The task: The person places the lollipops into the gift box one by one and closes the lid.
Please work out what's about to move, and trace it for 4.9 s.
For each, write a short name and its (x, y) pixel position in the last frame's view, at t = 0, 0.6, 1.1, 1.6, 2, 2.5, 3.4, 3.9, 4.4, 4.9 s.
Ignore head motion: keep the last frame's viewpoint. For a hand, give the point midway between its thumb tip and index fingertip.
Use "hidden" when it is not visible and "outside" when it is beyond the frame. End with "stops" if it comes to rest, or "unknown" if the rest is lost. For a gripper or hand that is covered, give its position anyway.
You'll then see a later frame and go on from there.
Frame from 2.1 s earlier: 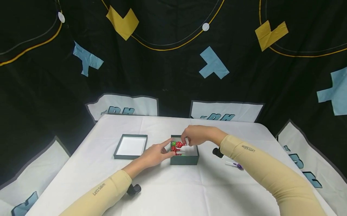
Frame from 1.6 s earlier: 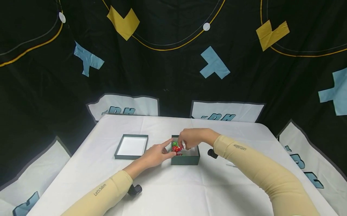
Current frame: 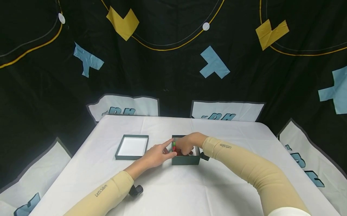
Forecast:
right hand: (181, 154) (180, 154) (182, 154) (184, 151) (189, 147) (198, 146) (215, 152) (220, 158) (224, 162) (226, 167)

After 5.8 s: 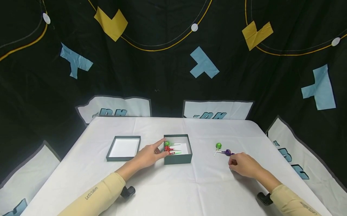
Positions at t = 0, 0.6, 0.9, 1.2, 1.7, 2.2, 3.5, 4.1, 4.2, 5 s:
purple lollipop: (234, 158) (234, 156) (234, 155) (235, 156) (234, 156) (234, 152) (215, 138) (206, 135) (204, 134) (192, 133)
right hand: (225, 166) (233, 163) (234, 163) (236, 163) (237, 162) (237, 159) (218, 144) (209, 140) (208, 139) (196, 137)

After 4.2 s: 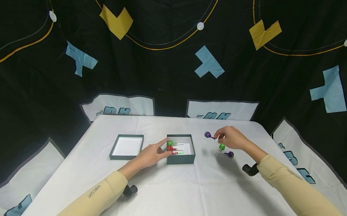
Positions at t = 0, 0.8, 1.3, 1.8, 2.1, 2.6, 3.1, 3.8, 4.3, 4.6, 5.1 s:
purple lollipop: (208, 135) (195, 134) (187, 135) (180, 138) (178, 139) (175, 143) (175, 145) stops
right hand: (211, 140) (199, 138) (191, 138) (185, 139) (183, 139) (181, 143) (179, 143) stops

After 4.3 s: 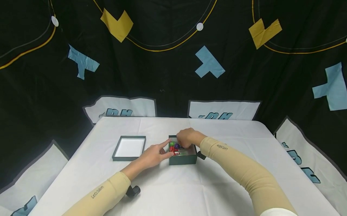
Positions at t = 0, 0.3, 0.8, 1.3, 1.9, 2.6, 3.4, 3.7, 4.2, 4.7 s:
right hand: (179, 145) (178, 146) (180, 145) (180, 148) (181, 149) (182, 145) (181, 145) (181, 144) (183, 142) (190, 140)

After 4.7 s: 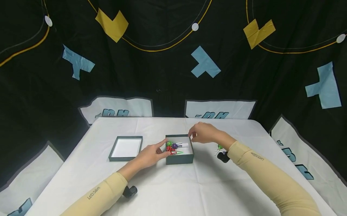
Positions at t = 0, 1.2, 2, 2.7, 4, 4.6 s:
right hand: (186, 139) (211, 149) (213, 154) (213, 152) (228, 157) (230, 158)

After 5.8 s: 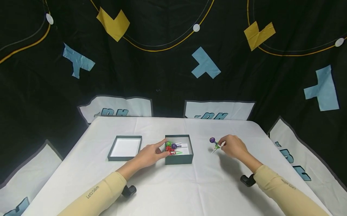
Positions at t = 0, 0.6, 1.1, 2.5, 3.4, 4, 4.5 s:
purple lollipop: (213, 140) (201, 136) (190, 135) (174, 146) (174, 149) stops
right hand: (216, 146) (205, 141) (195, 139) (177, 146) (178, 148) (176, 147) (180, 145)

